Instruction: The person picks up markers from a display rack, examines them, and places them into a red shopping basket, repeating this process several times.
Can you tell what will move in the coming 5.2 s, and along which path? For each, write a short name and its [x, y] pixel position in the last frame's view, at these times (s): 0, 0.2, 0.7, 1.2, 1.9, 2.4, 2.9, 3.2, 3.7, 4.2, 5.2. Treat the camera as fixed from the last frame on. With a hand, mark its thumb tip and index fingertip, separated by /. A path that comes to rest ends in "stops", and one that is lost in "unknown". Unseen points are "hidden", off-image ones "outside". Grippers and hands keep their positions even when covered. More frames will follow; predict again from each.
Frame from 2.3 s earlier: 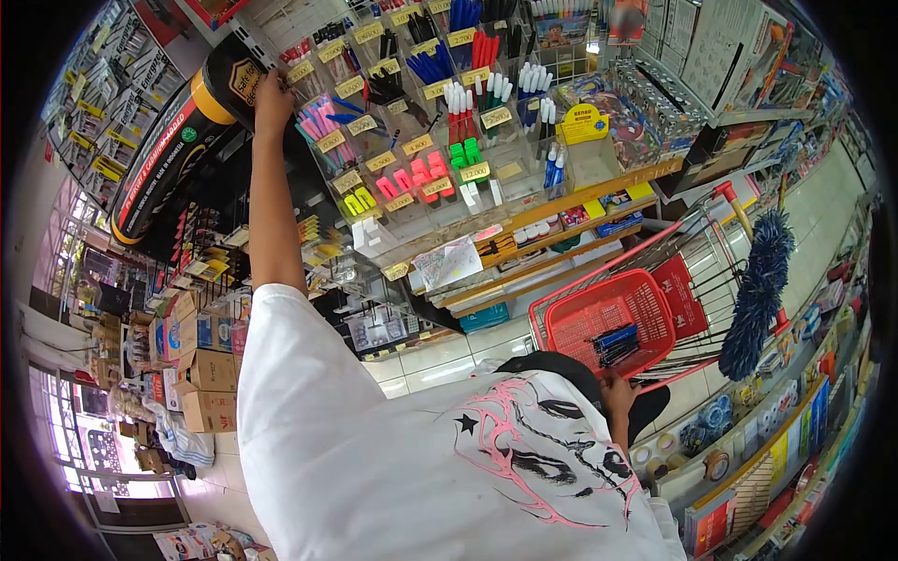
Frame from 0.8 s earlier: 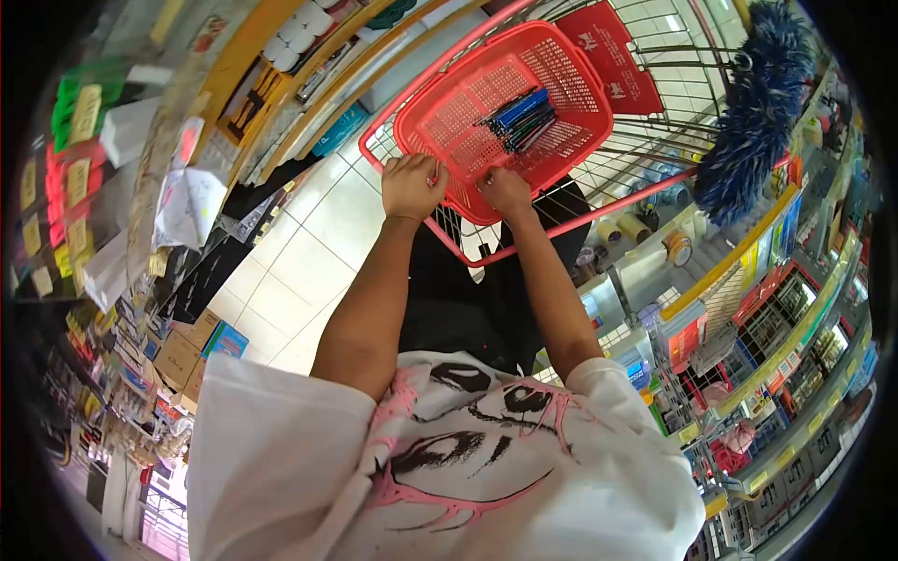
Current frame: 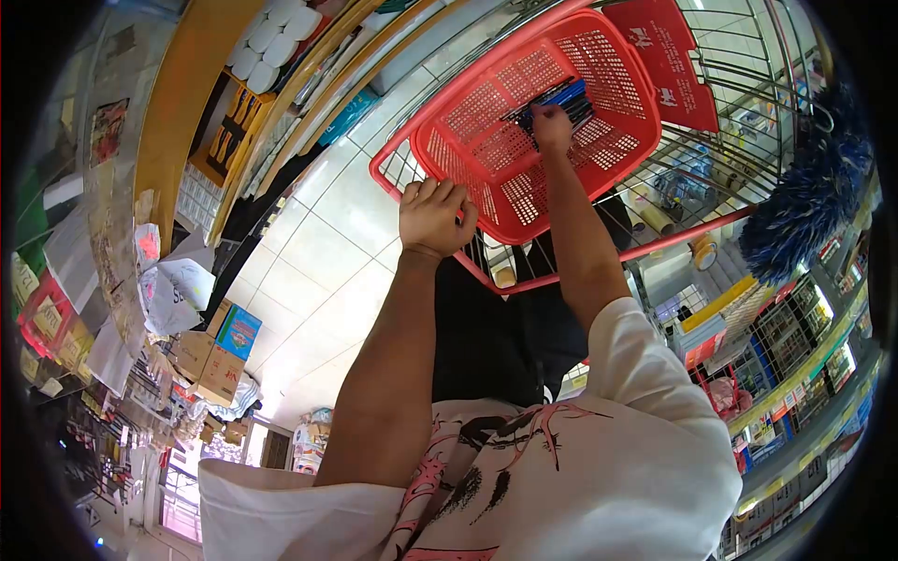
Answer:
clear pen with red cap: hidden hidden [506, 117] [578, 141] [711, 499] [617, 521] [615, 486] [610, 466] [323, 529] [237, 559] hidden
left hand: [466, 201]/[459, 203] [468, 200]/[463, 200] [468, 199]/[463, 199] [469, 203]/[461, 205] [637, 529]/[672, 473] [628, 516]/[644, 487] [634, 482]/[647, 453] [617, 476]/[637, 444] outside/[163, 516] outside/[128, 532] unknown
right hand: [537, 106]/[543, 112] [503, 112]/[512, 120] [497, 114]/[512, 127] [594, 158]/[594, 165] [742, 511]/[731, 483] [680, 536]/[707, 512] [687, 499]/[697, 464] [664, 326]/[657, 306] [568, 248]/[584, 231] [573, 250]/[589, 233] [575, 240]/[587, 226]

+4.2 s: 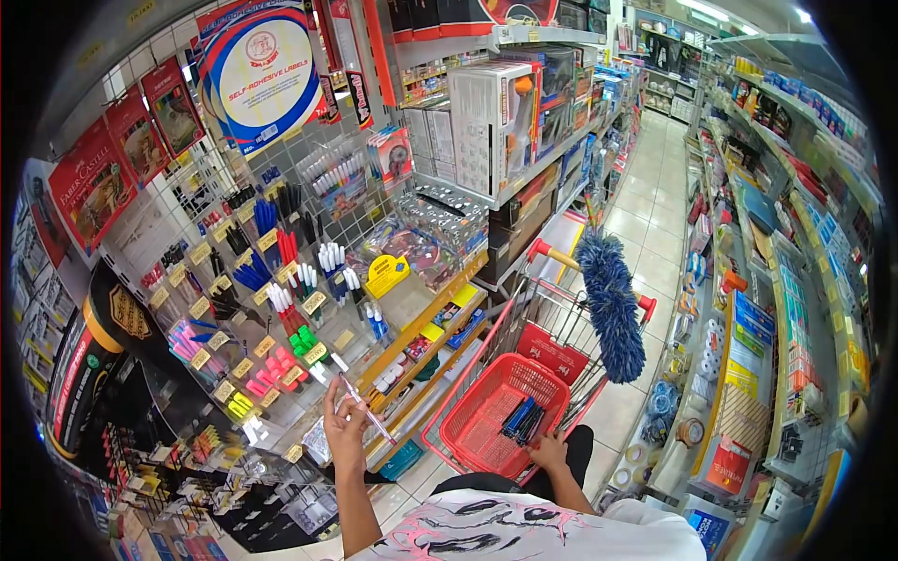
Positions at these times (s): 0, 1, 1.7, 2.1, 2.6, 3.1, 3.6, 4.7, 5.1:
clear pen with red cap: [365, 408] [146, 341] [142, 295] [144, 299] [147, 302] hidden hidden hidden hidden
left hand: [364, 404]/[338, 380] [149, 339]/[119, 327] [147, 302]/[140, 289] [150, 306]/[141, 297] [153, 310]/[146, 302] [167, 306]/[160, 299] [163, 296]/[158, 298] [152, 305]/[146, 299] [209, 314]/[206, 307]

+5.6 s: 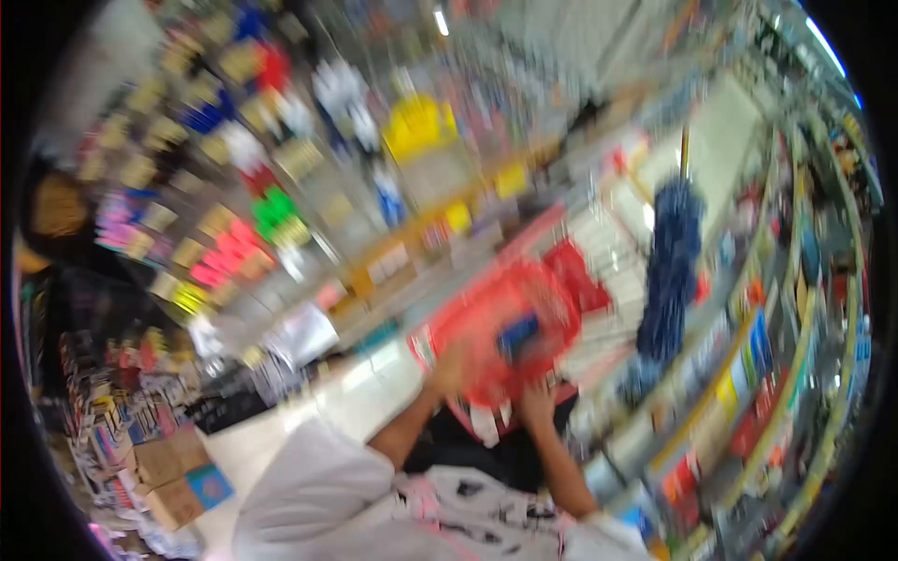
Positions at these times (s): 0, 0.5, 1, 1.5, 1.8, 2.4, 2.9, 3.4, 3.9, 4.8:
clear pen with black cap: hidden hidden hidden hidden hidden [503, 364] [533, 397] [528, 385] [521, 384] [127, 217]
left hand: [472, 374]/[478, 359] [459, 364]/[459, 360] [459, 365]/[459, 362] [460, 367]/[460, 363] [460, 367]/[461, 364] [459, 339]/[481, 358] [517, 412]/[527, 393] [520, 396]/[535, 369] [518, 394]/[535, 366] [144, 232]/[114, 191]
right hand: [519, 393]/[526, 378] [479, 349]/[484, 351] [515, 346]/[515, 352] [509, 341]/[516, 349] [508, 344]/[510, 354] [535, 382]/[532, 382] [573, 378]/[574, 359] [571, 362]/[571, 347] [568, 358]/[566, 343] [535, 383]/[545, 374]

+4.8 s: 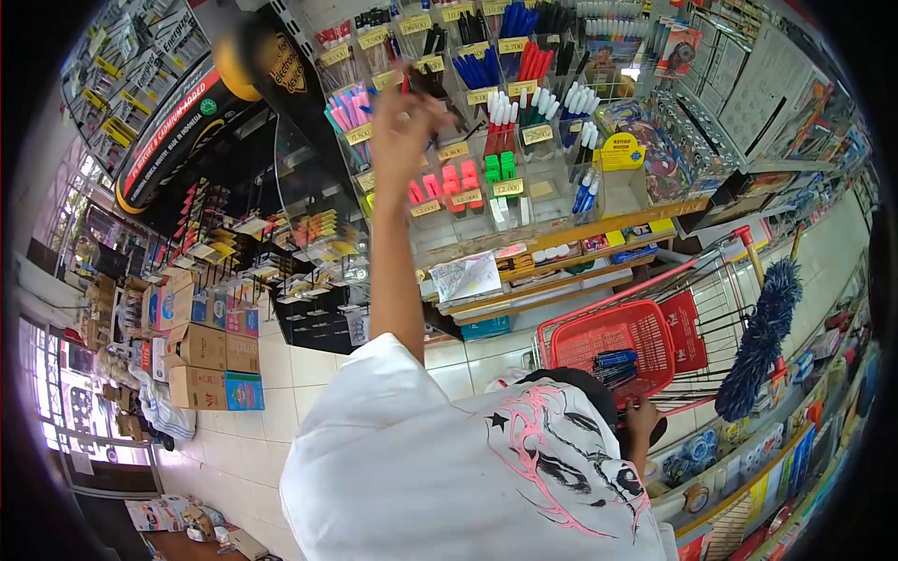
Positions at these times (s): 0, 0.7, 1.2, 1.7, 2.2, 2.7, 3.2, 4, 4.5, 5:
clear pen with black cap: [420, 93] [367, 34] [370, 26] [378, 28] hidden hidden hidden hidden hidden hidden
left hand: [435, 111]/[412, 69] [375, 35]/[353, 3] [381, 35]/[367, 2] [388, 49]/[383, 21] [385, 50]/[385, 23] [508, 199]/[507, 179] [571, 359]/[570, 337] [564, 354]/[565, 340] stops
right hand: [626, 401]/[635, 398] [619, 403]/[623, 405] [619, 403]/[624, 403] [618, 402]/[623, 402] [618, 402]/[623, 403] [619, 401]/[632, 402] [620, 399]/[632, 391] [598, 390]/[610, 390] [608, 344]/[606, 350] [608, 370]/[607, 375]

